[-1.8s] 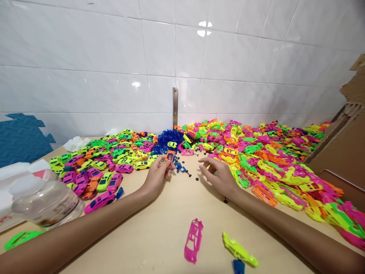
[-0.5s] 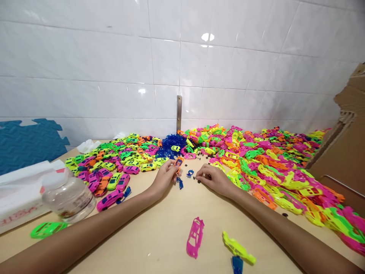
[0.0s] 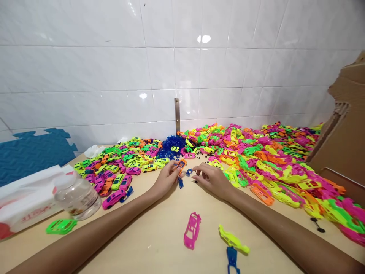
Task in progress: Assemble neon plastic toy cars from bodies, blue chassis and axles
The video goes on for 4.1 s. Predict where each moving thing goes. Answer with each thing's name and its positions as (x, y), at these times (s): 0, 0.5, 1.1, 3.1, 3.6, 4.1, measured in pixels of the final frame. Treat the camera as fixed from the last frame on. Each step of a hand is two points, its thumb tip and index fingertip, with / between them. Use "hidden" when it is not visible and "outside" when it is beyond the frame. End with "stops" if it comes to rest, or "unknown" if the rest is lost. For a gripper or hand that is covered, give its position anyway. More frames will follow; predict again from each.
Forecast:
right hand: (194, 176)/(192, 172) (206, 162)/(209, 165) (205, 165)/(204, 164) unknown

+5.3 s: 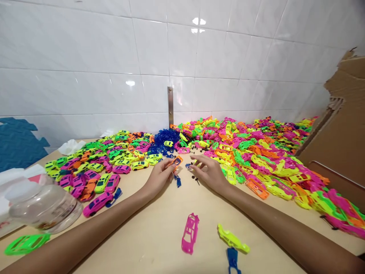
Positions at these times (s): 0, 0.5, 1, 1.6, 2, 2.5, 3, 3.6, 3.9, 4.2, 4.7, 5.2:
orange toy car body with blue windows: (177, 161) (178, 162) (179, 164) (179, 164) (180, 164) (181, 166) (183, 166) (182, 167) (180, 165) (181, 164) (182, 166) (183, 168)
yellow toy car chassis with black wheels: hidden (196, 167) (191, 160) (184, 169) (183, 168) (184, 173) stops
left hand: (180, 163)/(181, 165) (180, 164)/(180, 166) (181, 165)/(181, 173) (178, 168)/(179, 175) (180, 167)/(182, 170) (182, 169)/(185, 168) (181, 169)/(186, 168) (178, 170)/(185, 170) (175, 168)/(181, 170) (177, 170)/(183, 169) (179, 169)/(184, 168) (181, 169)/(186, 171)
right hand: (193, 165)/(189, 158) (198, 168)/(194, 165) (200, 163)/(193, 159) (191, 172)/(187, 167) (193, 170)/(188, 169) (190, 181)/(182, 171) (190, 179)/(184, 171) (188, 181)/(180, 170) (188, 181)/(181, 170) (188, 179)/(182, 168) (189, 181)/(181, 169) (188, 181)/(181, 171)

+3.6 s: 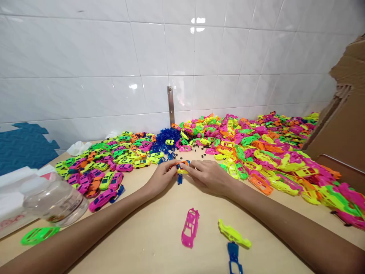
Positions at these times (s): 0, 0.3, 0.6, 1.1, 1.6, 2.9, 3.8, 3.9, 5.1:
yellow toy car chassis with black wheels: (183, 171) (186, 171) (187, 170) (187, 172) (186, 171) (201, 165) (199, 175) (198, 175) (201, 157)
left hand: (179, 167)/(186, 167) (176, 165)/(182, 167) (178, 167)/(183, 166) (180, 166)/(185, 165) (181, 165)/(186, 168) (180, 163)/(186, 163) (188, 174)/(192, 169) stops
right hand: (188, 178)/(181, 166) (188, 178)/(181, 167) (188, 176)/(183, 165) (189, 177)/(182, 166) (189, 177)/(181, 168) (195, 165)/(193, 161) (189, 174)/(186, 175) (189, 174)/(186, 175) (197, 159)/(193, 146)

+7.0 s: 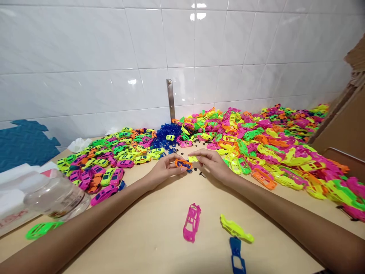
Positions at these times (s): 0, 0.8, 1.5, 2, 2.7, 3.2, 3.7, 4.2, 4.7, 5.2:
yellow toy car chassis with black wheels: (193, 159) (192, 156) (190, 162) (188, 165) (187, 167) (189, 166) (185, 161) stops
left hand: (187, 169)/(185, 162) (188, 168)/(188, 160) (188, 170)/(187, 165) (188, 172)/(186, 164) (185, 170)/(188, 163) (186, 168)/(188, 164) (183, 163)/(184, 158) stops
right hand: (196, 156)/(188, 156) (196, 150)/(193, 163) (186, 166)/(182, 158) (184, 170)/(182, 161) (185, 172)/(181, 163) (186, 172)/(182, 163) (189, 163)/(189, 156) (190, 165)/(188, 158) (191, 163)/(187, 158) (190, 163)/(187, 155)

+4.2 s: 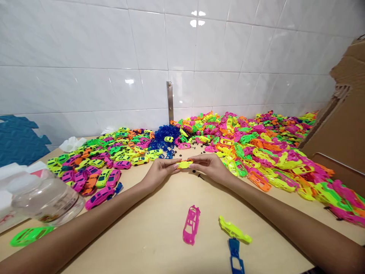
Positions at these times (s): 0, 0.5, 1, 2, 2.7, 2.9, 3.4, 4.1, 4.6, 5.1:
orange toy car body with blue windows: (184, 166) (183, 165) (184, 165) (185, 158) (183, 159) (184, 157) (184, 158) (183, 166) (181, 168) (182, 169)
left hand: (183, 166)/(184, 160) (182, 166)/(183, 159) (182, 165)/(182, 160) (180, 162)/(181, 153) (179, 162)/(183, 158) (179, 163)/(182, 157) (182, 165)/(183, 158) (187, 173)/(188, 160) (184, 172)/(185, 168) (184, 173)/(185, 169)
right hand: (190, 167)/(187, 160) (191, 165)/(186, 160) (190, 165)/(186, 157) (192, 162)/(187, 156) (191, 164)/(188, 156) (193, 161)/(194, 159) (197, 160)/(194, 160) (196, 165)/(189, 165) (193, 171)/(187, 170) (191, 170)/(189, 170)

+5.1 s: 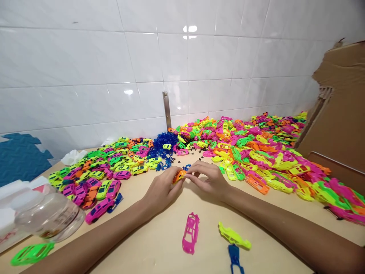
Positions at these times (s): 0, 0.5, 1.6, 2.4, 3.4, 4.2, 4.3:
left hand: (182, 180)/(184, 176) (183, 180)/(184, 175) (183, 180)/(186, 177) (183, 182)/(189, 176) (187, 181)/(188, 179) stops

